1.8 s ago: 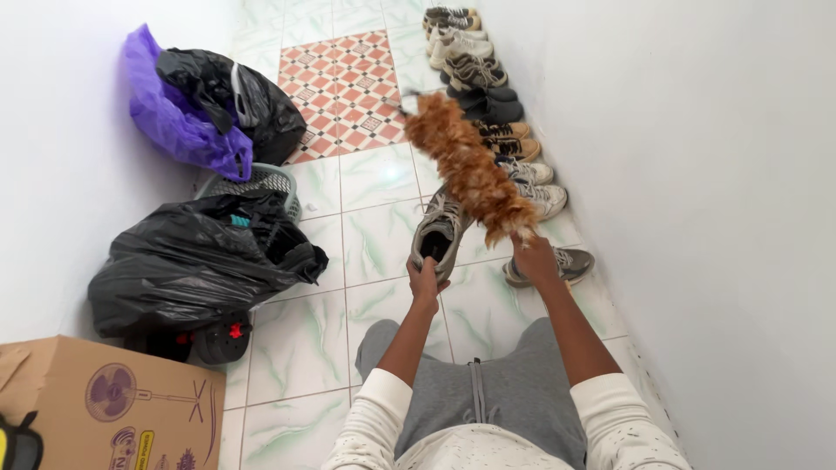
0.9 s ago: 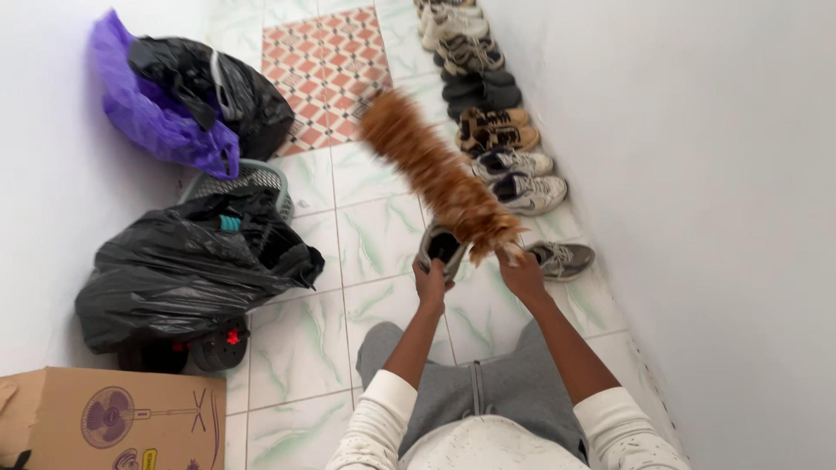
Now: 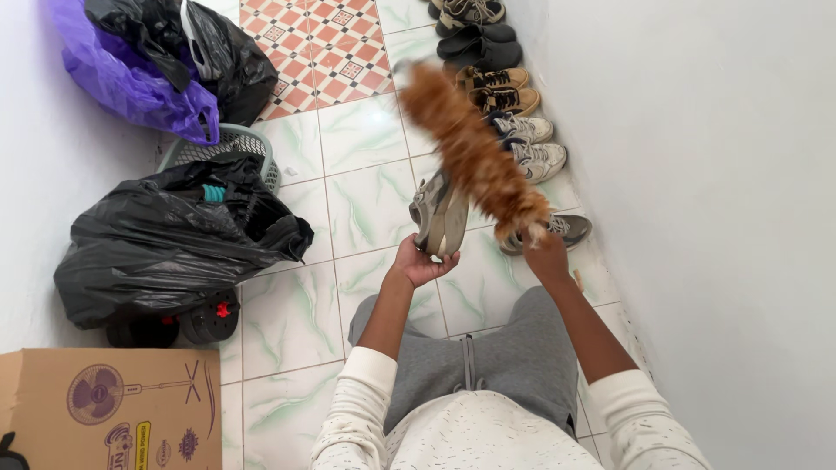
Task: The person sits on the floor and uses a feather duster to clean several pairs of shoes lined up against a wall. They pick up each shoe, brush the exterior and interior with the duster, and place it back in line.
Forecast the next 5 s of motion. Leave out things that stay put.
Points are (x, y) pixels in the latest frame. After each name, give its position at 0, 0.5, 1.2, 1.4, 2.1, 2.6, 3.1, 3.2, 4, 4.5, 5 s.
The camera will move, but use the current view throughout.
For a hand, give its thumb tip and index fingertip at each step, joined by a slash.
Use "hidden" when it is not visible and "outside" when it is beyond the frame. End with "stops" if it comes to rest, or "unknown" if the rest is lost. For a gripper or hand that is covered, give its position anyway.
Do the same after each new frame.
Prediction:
brown feather duster: (478, 159) (453, 155) (460, 152) (484, 149) (447, 171) (403, 185) (453, 170) (485, 168) (497, 143) (456, 187) (504, 168)
grey sneaker: (441, 213) (442, 221) (442, 226) (446, 209) (436, 227) (466, 212) (431, 211) (436, 208) (448, 214) (430, 216) (437, 191)
left hand: (428, 235)/(452, 237) (428, 235)/(452, 238) (435, 237)/(456, 241) (433, 242)/(440, 241) (425, 249)/(394, 231) (430, 229)/(400, 204) (415, 226)/(382, 194) (413, 223)/(378, 194) (430, 242)/(432, 230) (425, 226)/(444, 230) (432, 229)/(454, 233)
right hand: (522, 232)/(529, 240) (513, 228)/(518, 234) (496, 226)/(501, 231) (503, 225)/(504, 235) (503, 232)/(503, 232) (481, 249)/(490, 253) (489, 247)/(493, 253) (494, 236)/(497, 244) (504, 227)/(503, 242) (509, 259)/(516, 272) (523, 244)/(524, 264)

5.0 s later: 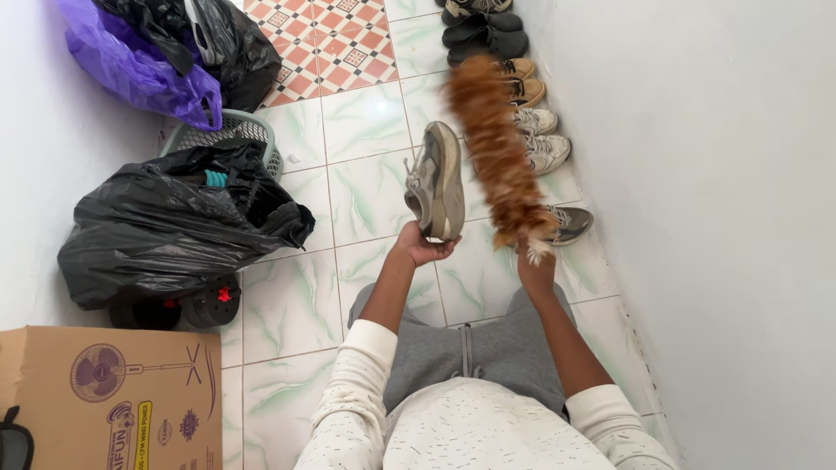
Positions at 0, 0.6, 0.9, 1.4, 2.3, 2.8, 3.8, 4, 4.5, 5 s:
brown feather duster: (503, 159) (554, 100) (487, 127) (466, 132) (442, 146) (498, 127) (518, 137) (502, 125) (399, 244) (443, 151)
grey sneaker: (436, 183) (479, 194) (478, 219) (464, 235) (401, 197) (431, 190) (427, 206) (434, 233) (420, 202) (411, 239)
left hand: (431, 221)/(453, 226) (465, 238)/(486, 247) (429, 216)/(446, 219) (449, 210)/(445, 203) (380, 193)/(382, 203) (404, 197)/(425, 186) (393, 208)/(421, 200) (398, 206)/(424, 198) stops
right hand: (520, 236)/(521, 256) (491, 217)/(495, 201) (497, 236)/(498, 211) (489, 224)/(494, 211) (494, 228)/(497, 232) (520, 230)/(514, 231) (528, 218)/(528, 222) (531, 218)/(530, 240) (510, 251)/(513, 245) (513, 233)/(518, 241)

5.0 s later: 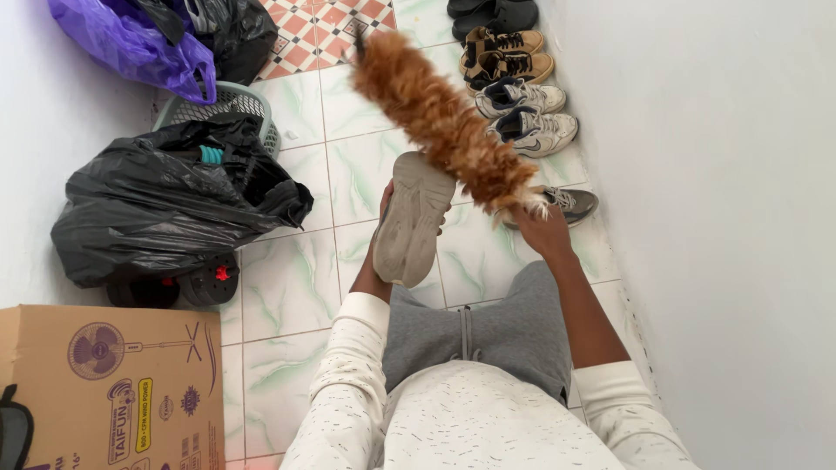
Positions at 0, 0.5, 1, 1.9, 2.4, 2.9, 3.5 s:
brown feather duster: (448, 128) (476, 128) (506, 98) (397, 183) (470, 152) (421, 170) (507, 127)
grey sneaker: (413, 219) (442, 233) (471, 203) (435, 171) (422, 197) (443, 189) (455, 192)
left hand: (399, 181)/(434, 179) (423, 195)/(440, 203) (450, 222)/(442, 205) (418, 201)/(413, 180) (409, 203)/(417, 184) (408, 211)/(409, 188) (422, 212)/(429, 192)
right hand: (518, 215)/(522, 223) (491, 223)/(513, 218) (494, 219)/(495, 209) (479, 241)/(494, 244) (502, 224)/(510, 231) (497, 253)/(496, 255) (511, 217)/(514, 224)

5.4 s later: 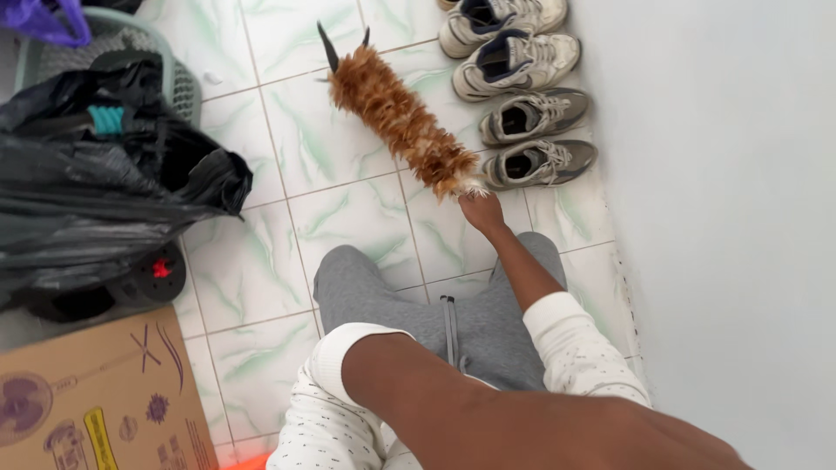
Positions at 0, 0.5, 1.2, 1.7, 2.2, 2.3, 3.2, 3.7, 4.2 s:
brown feather duster: (408, 128) (400, 142) (397, 144) (393, 135) stops
white sneaker with navy lining: (516, 65) (516, 65) (516, 65) (516, 65) (516, 65) (516, 65) (516, 65) (513, 41) (503, 41)
right hand: (464, 191)/(468, 195) (456, 200)/(458, 198) (458, 224)/(479, 199) (480, 255)/(508, 221) (476, 269)/(509, 230) (475, 267)/(509, 228) (488, 180)/(503, 170) (457, 64)/(490, 33) (467, 64)/(482, 68)

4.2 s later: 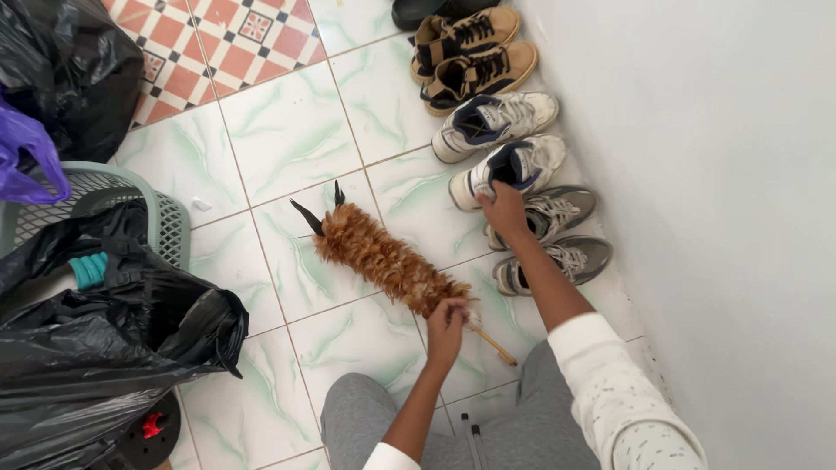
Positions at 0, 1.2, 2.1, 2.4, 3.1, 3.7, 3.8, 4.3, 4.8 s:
brown feather duster: (393, 266) (393, 266) (409, 254) (425, 235) (370, 309) (461, 259) (412, 299) (453, 224) (427, 240)
white sneaker with navy lining: (509, 171) (439, 399) (408, 335) (404, 334) (444, 352) (453, 384) (441, 398) (440, 436) (423, 463)
left hand: (458, 313)/(465, 307) (415, 394)/(442, 379) (397, 344)/(417, 331) (394, 336)/(410, 321) (426, 329)/(432, 311) (412, 360)/(443, 352) (406, 364)/(442, 353) (396, 394)/(450, 385) (383, 405)/(448, 401)
right hand: (475, 195)/(491, 197) outside/(491, 449) (477, 303)/(481, 298) (512, 286)/(510, 290) (547, 359)/(549, 339) (588, 367)/(585, 358) (584, 364)/(588, 359) (565, 341)/(566, 339) (555, 335)/(554, 331)

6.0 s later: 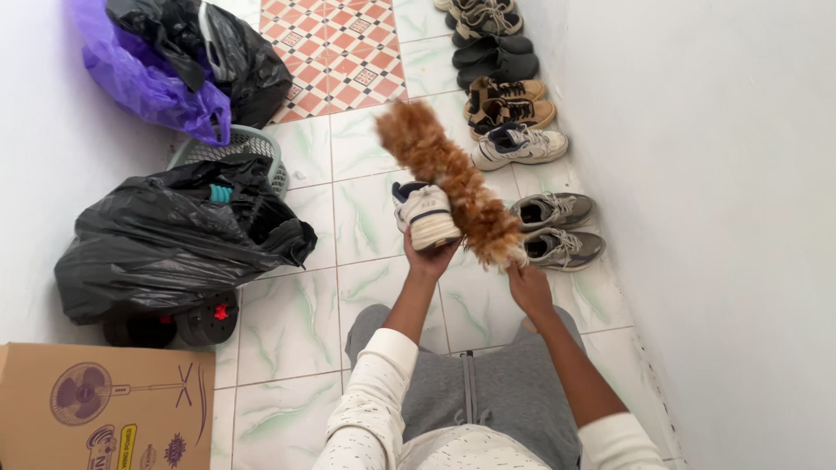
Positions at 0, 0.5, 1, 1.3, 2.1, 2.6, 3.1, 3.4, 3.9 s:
brown feather duster: (452, 183) (421, 219) (473, 204) (488, 147) (480, 156) (445, 170) (407, 213) (479, 165) (431, 202)
white sneaker with navy lining: (426, 213) (407, 204) (408, 196) (461, 222) (444, 225) (433, 245) (428, 235) (423, 223) (422, 253)
left hand: (409, 225)/(434, 211) (420, 219)/(417, 220) (433, 213)/(417, 211) (474, 248)/(448, 231) (420, 238)/(442, 242) (415, 235)/(447, 234) (406, 230)/(437, 223) (401, 233)/(439, 228) (400, 228)/(432, 221)
right hand: (508, 265)/(514, 283) (514, 277)/(521, 291) (536, 298)/(536, 312) (515, 268)/(512, 284) (541, 257)/(546, 280) (530, 236)/(542, 257) (531, 258)/(542, 271) (539, 270)/(543, 293) (531, 281)/(537, 292)

